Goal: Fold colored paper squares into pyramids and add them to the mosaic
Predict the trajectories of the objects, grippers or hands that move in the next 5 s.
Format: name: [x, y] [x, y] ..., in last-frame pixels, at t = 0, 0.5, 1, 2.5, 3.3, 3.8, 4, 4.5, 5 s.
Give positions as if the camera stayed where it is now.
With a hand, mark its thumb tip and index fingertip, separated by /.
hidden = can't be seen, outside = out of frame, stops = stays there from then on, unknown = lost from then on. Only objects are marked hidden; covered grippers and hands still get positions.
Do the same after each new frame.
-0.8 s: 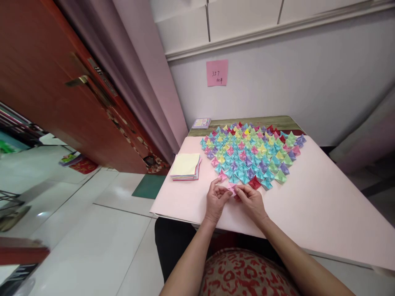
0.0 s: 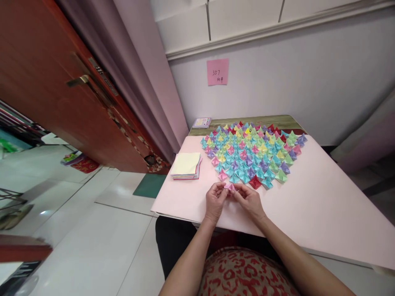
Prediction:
pink origami pyramid: [231, 189] [230, 190] [226, 190] [239, 188] [239, 184] stops
left hand: [228, 190]/[226, 185] [223, 187]/[225, 185] [222, 186]/[224, 186] [221, 185]/[224, 185] [223, 185]/[224, 185] [193, 166]/[193, 164] [200, 165]/[194, 161] [194, 166]/[189, 165] [184, 166]/[187, 168]
right hand: [232, 192]/[231, 186] [237, 190]/[232, 184] [233, 195]/[230, 190] [245, 194]/[243, 194] [241, 190]/[245, 194] [239, 201]/[246, 211] [237, 204]/[244, 212] stops

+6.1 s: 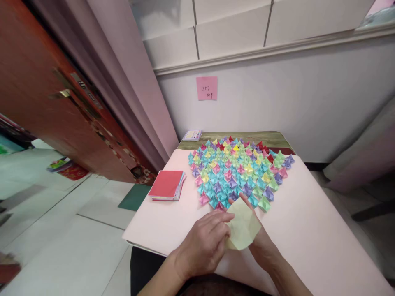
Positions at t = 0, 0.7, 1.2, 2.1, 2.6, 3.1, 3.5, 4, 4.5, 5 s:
pale yellow paper square: [242, 224] [251, 190] [236, 178] [217, 189] [218, 188] [221, 177] [210, 183] [212, 195] [213, 196] [200, 185]
left hand: [223, 237]/[235, 240] [223, 206]/[212, 183] [221, 184]/[220, 183] [208, 204]/[205, 197] [208, 192]/[205, 181] [211, 198]/[206, 179] [202, 190]/[204, 186] [207, 193]/[209, 190] [201, 189]/[203, 186] [212, 188]/[212, 185]
right hand: [245, 237]/[243, 197] [255, 194]/[261, 180] [243, 183]/[247, 167] [241, 193]/[241, 190] [234, 191]/[233, 184] [237, 188]/[231, 183] [236, 185]/[250, 159] [228, 189]/[224, 183] [228, 190]/[230, 188] [226, 192]/[222, 188]

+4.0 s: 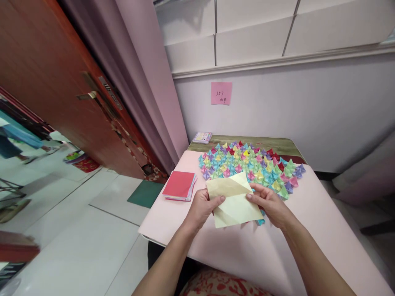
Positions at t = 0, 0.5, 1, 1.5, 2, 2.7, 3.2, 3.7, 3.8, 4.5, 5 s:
pale yellow paper square: [233, 200] [234, 201] [222, 189] [225, 191] [229, 204] [224, 189] [227, 194] [226, 192] [226, 190] [233, 198] [233, 198]
left hand: [227, 197]/[227, 194] [222, 193]/[222, 190] [232, 193]/[230, 190] [231, 193]/[231, 189] [235, 209]/[238, 193] [225, 188]/[227, 187] [227, 192]/[230, 195] [234, 199]/[234, 198] [231, 196]/[235, 198] [226, 193]/[227, 191] [229, 195]/[233, 199]
right hand: [246, 195]/[241, 188] [247, 196]/[247, 194] [245, 198]/[240, 193] [243, 205]/[237, 200] [240, 206]/[234, 200] [239, 200]/[235, 189] [240, 201]/[237, 200] [242, 203]/[242, 203] [241, 200]/[242, 201] [241, 202]/[241, 206] [239, 200]/[239, 204]

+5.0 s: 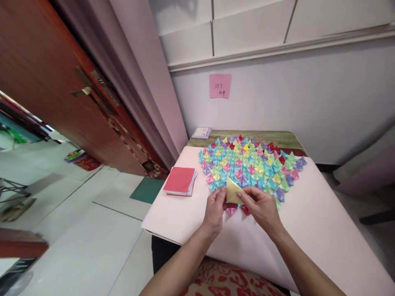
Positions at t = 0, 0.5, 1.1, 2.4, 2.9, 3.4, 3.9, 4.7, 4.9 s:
pale yellow paper square: [233, 192] [233, 191] [234, 193] [234, 202] [234, 201] [234, 196] [229, 190] stops
left hand: [228, 189]/[233, 192] [234, 197]/[234, 194] [235, 197]/[234, 203] [236, 210]/[235, 209] [238, 214]/[241, 211] [238, 200]/[239, 201] [231, 194]/[228, 188] [231, 194]/[232, 188] [220, 186]/[229, 185]
right hand: [239, 193]/[239, 197] [237, 197]/[239, 188] [235, 196]/[234, 185] [236, 221]/[236, 211] [237, 206]/[234, 207] [241, 194]/[242, 199] [234, 195]/[235, 183] [238, 198]/[233, 196] [237, 204]/[231, 199]

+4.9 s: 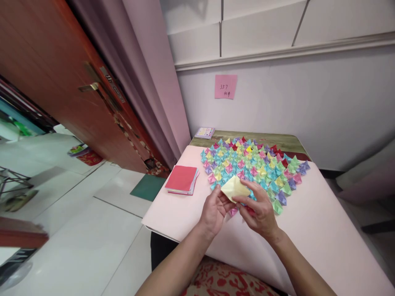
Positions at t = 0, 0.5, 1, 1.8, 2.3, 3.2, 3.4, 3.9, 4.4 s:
pale yellow paper square: [235, 188] [234, 189] [233, 190] [233, 193] [238, 200] [234, 194] [233, 195] [234, 194] [236, 196]
left hand: [223, 185]/[232, 185] [235, 194]/[233, 192] [231, 195]/[233, 191] [238, 199]/[235, 196] [235, 198]/[236, 201] [236, 196]/[236, 188] [233, 199]/[238, 190] [234, 195]/[228, 179] [236, 192]/[234, 190]
right hand: [239, 204]/[233, 199] [239, 198]/[239, 187] [241, 194]/[238, 190] [238, 193]/[238, 195] [241, 196]/[239, 203] [240, 195]/[238, 198] [240, 196]/[236, 195] [242, 196]/[237, 191] [245, 197]/[236, 192]

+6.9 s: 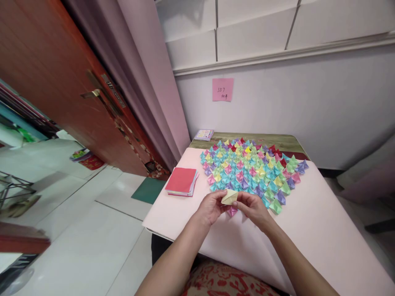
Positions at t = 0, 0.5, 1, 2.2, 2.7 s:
pale yellow paper square: [230, 197] [234, 195] [234, 196] [234, 190] [234, 191]
left hand: [228, 192]/[228, 193] [234, 193]/[232, 195] stops
right hand: [234, 203]/[230, 201] [244, 189]/[238, 191] [237, 194]/[239, 200] [239, 192]/[239, 196] [238, 193]/[237, 194]

